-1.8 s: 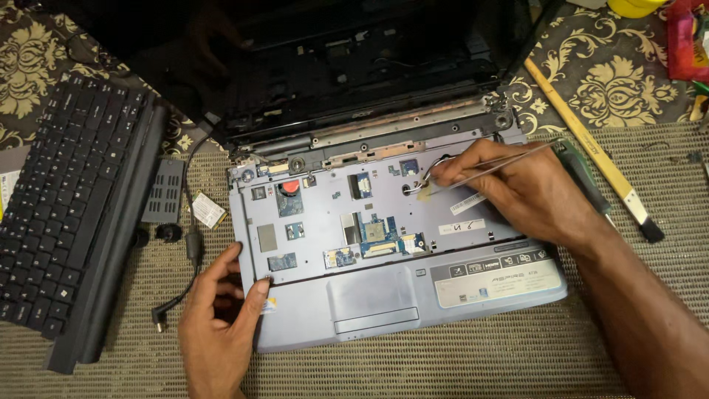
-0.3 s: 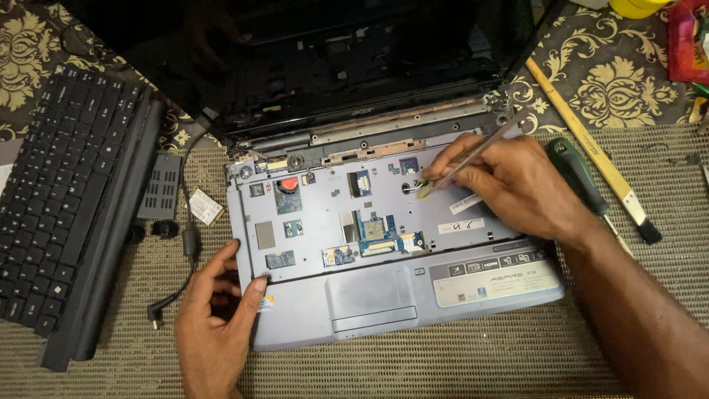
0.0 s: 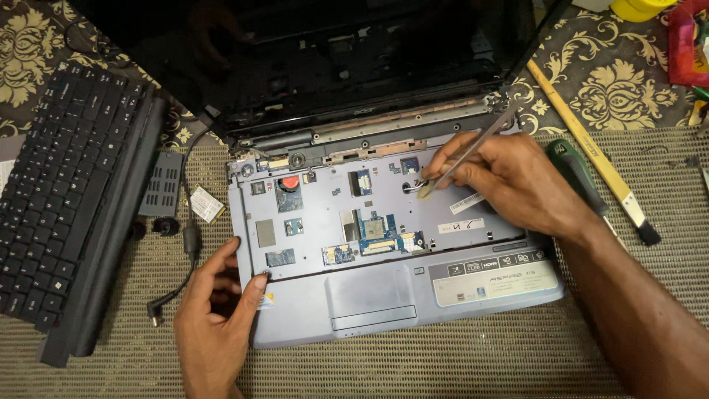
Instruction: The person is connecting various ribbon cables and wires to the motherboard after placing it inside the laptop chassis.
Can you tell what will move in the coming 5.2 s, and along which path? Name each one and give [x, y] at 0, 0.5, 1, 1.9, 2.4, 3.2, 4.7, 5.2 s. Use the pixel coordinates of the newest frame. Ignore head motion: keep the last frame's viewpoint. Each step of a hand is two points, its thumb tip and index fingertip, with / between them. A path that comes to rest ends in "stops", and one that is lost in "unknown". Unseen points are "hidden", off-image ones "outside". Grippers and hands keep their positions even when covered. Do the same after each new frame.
metal tweezers: [473, 149] [470, 135] [471, 138] [476, 150] [477, 147] [471, 140] [471, 158] [513, 127]
right hand: [444, 168]/[431, 173] [442, 163]/[429, 159] [444, 164]/[432, 159] [444, 170]/[435, 174] [446, 166]/[434, 172] [442, 166]/[430, 163] [441, 178]/[426, 174] [490, 170]/[471, 174]

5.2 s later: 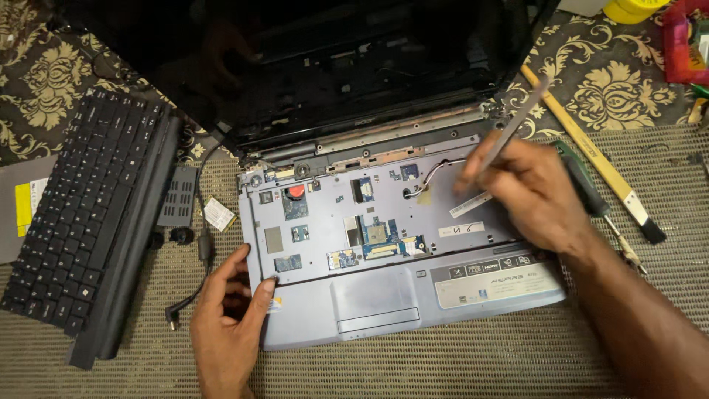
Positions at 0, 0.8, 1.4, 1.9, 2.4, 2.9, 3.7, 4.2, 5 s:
metal tweezers: [506, 133] [412, 226] [425, 199] [499, 203] [515, 315] [463, 214] [459, 202] [463, 205] [456, 209]
right hand: [487, 174]/[467, 179] [429, 221]/[416, 196] [459, 193]/[424, 197] [480, 188]/[460, 170] [518, 284]/[469, 269] [467, 232]/[450, 187] [445, 208]/[431, 197] [453, 210]/[441, 189] [449, 216]/[447, 199]

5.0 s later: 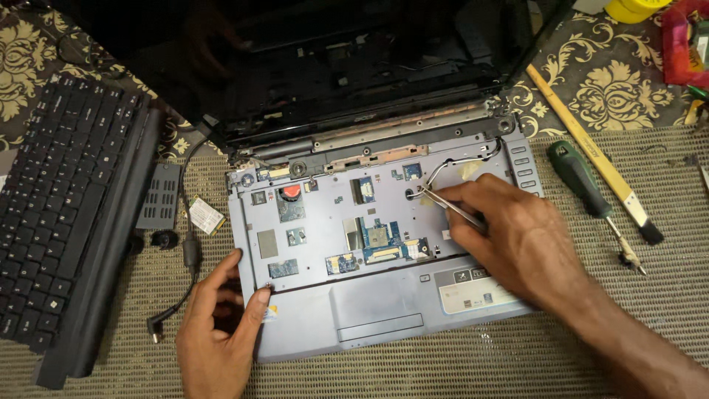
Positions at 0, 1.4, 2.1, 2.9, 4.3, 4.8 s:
metal tweezers: [460, 212] [459, 217] [462, 204] [462, 201] [550, 190] [506, 160]
right hand: [452, 218]/[450, 200] [448, 217]/[429, 177] [463, 212]/[424, 184] [459, 209]/[424, 191] [511, 191]/[484, 206] [458, 175]/[434, 160]

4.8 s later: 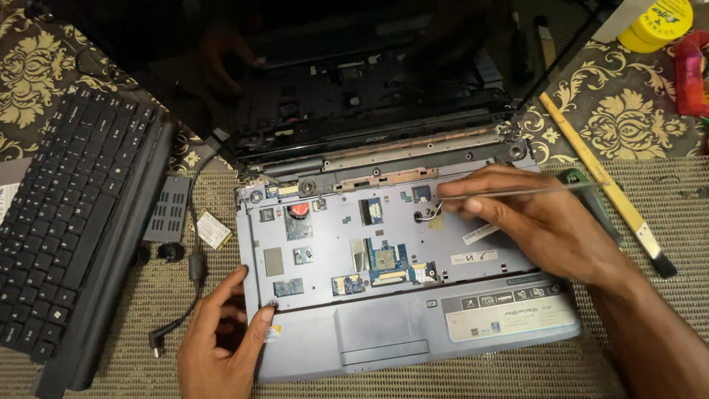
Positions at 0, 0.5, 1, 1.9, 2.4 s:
metal tweezers: [515, 193] [485, 160] [476, 160] [504, 226] [493, 219]
right hand: [466, 205]/[442, 188] [451, 200]/[459, 180] [447, 194]/[453, 180] [447, 236]/[466, 240] [435, 227]/[455, 230]

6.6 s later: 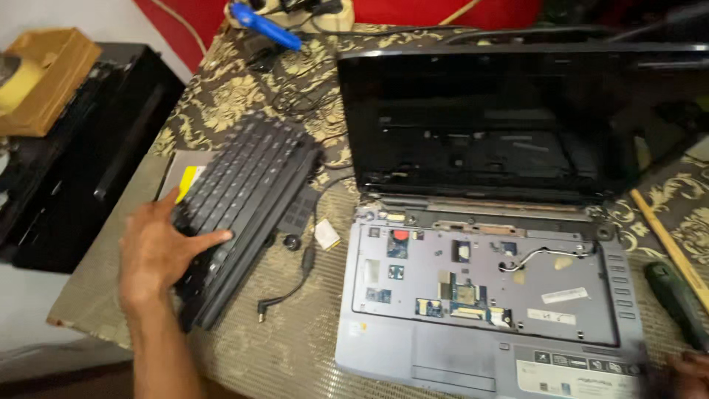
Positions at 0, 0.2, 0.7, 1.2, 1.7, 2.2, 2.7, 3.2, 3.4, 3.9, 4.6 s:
black laptop keyboard: [230, 205] [216, 203] [245, 271] [483, 395] [491, 257] [491, 262] [493, 272] [494, 271] [523, 274] [507, 371] [494, 369]
left hand: [229, 236]/[176, 190] [205, 223]/[161, 203] [182, 331]/[152, 291] [387, 367]/[393, 372] [378, 242]/[362, 178] [381, 252]/[374, 197] [387, 260]/[383, 220] [381, 257]/[380, 224] [378, 263]/[375, 246] [379, 389]/outside [386, 392]/[388, 362]
right hand: [669, 388]/[649, 354] outside/[658, 359] [706, 384]/outside unknown

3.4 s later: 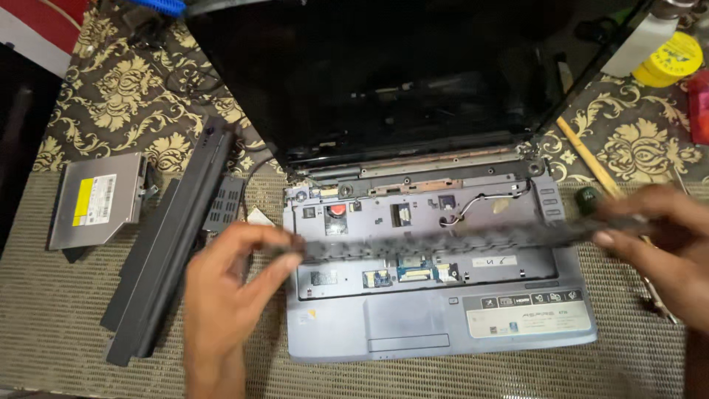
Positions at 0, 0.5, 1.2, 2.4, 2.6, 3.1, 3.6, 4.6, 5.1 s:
black laptop keyboard: [449, 241] [449, 337] [440, 335] [422, 199] [416, 197] [403, 205] [409, 196] [415, 198] [415, 199]
metal tweezers: [681, 184] [681, 184] [681, 184] [681, 184] [681, 184] [694, 213] [636, 263] [493, 261] [458, 267]
left hand: [295, 262]/[288, 245] [323, 389]/outside [333, 389]/[332, 358] [300, 248]/[280, 200] [315, 258]/[299, 216] [312, 251]/[293, 217] [315, 254]/[296, 216] stops
right hand: [601, 241]/[607, 208] outside/[583, 370] outside/[560, 347] [548, 186]/[529, 180] [547, 186]/[528, 161] [695, 235]/[708, 194] [659, 265]/[647, 254] [466, 275]/[466, 267] [441, 283]/[437, 266]

